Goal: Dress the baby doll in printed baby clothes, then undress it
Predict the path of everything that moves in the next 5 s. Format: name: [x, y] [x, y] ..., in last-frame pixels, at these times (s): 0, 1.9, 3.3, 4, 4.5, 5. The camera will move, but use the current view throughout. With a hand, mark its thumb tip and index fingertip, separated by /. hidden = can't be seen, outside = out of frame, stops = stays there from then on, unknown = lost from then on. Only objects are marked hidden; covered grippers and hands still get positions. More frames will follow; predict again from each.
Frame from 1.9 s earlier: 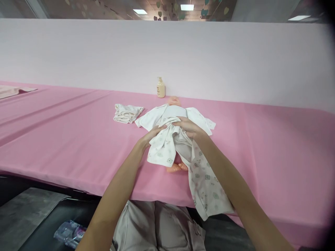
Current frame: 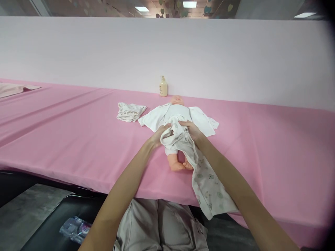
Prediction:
printed white baby pants: [186, 149] [192, 149] hidden [188, 150] [181, 144] [181, 147]
right hand: [177, 123]/[173, 122] [176, 141]/[179, 133] unknown

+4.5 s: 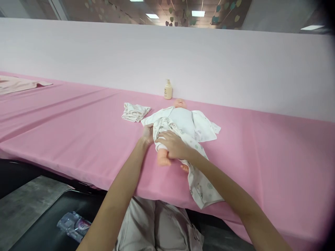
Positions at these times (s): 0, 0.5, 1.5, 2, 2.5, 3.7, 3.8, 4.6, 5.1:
printed white baby pants: [183, 146] [183, 150] [182, 149] [183, 149] [185, 149] [181, 146] [178, 143] stops
left hand: [158, 120]/[164, 122] [161, 119]/[161, 118] [169, 125]/[168, 123] unknown
right hand: [167, 151]/[156, 142] [183, 129]/[178, 126] [175, 133]/[176, 132] [178, 125]/[175, 127] [180, 122]/[179, 125] [177, 127]/[177, 129] [178, 131]/[177, 129] stops

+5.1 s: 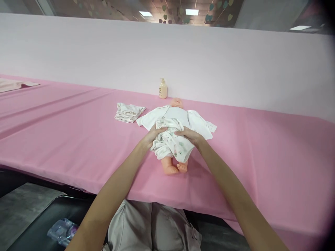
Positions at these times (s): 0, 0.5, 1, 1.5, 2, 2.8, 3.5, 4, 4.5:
left hand: [170, 129]/[169, 121] [170, 131]/[168, 126] [169, 130]/[169, 126] [168, 133]/[168, 123] [171, 138]/[172, 132] [169, 139]/[171, 134] [165, 139]/[167, 137] [166, 137]/[161, 138] [166, 136]/[167, 132]
right hand: [173, 133]/[169, 128] [174, 127]/[171, 126] [173, 126]/[168, 126] [174, 132]/[171, 126] [178, 142]/[177, 138] [178, 140]/[180, 138] [178, 133]/[175, 129] [186, 133]/[182, 132] [178, 132]/[183, 122]

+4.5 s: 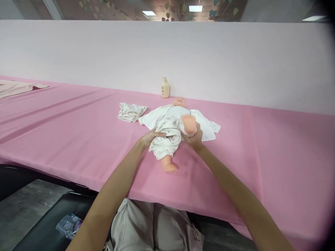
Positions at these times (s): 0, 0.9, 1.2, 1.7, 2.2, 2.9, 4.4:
printed white baby pants: [167, 138] [170, 136] [174, 138] [179, 138] [179, 140] [187, 140] [184, 144]
left hand: [167, 136]/[169, 132] [168, 130]/[168, 118] [173, 128]/[174, 120] [177, 140]/[173, 130] [177, 136]/[181, 133] [208, 150]/[205, 153] [174, 123]/[166, 129]
right hand: [180, 132]/[184, 121] [184, 132]/[184, 134] [185, 133]/[187, 134] [185, 129]/[188, 130] [189, 129]/[185, 129] unknown

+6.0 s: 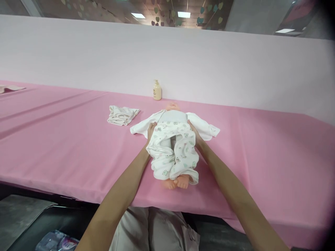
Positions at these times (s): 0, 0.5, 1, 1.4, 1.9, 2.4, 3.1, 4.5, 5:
printed white baby pants: [174, 149] [174, 150] [174, 151] [174, 146] [171, 143] [170, 142] [171, 147] stops

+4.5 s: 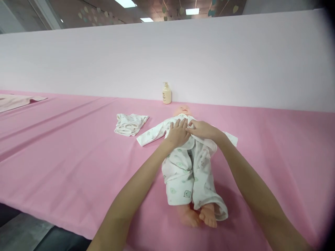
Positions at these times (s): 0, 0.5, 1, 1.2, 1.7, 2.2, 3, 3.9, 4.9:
left hand: [189, 131]/[188, 121] [190, 131]/[189, 122] [190, 131]/[188, 127] [182, 118]/[184, 117] [181, 113]/[181, 114] [182, 115]/[182, 116] [186, 116]/[184, 116] [183, 114]/[183, 114] [183, 115]/[184, 114]
right hand: [188, 131]/[189, 129] [185, 117]/[186, 116] [184, 112]/[185, 110] [186, 114]/[186, 110] [188, 113]/[187, 110] [188, 114]/[186, 112] [190, 114]/[189, 113] [189, 114]/[188, 109] [187, 114]/[191, 112]

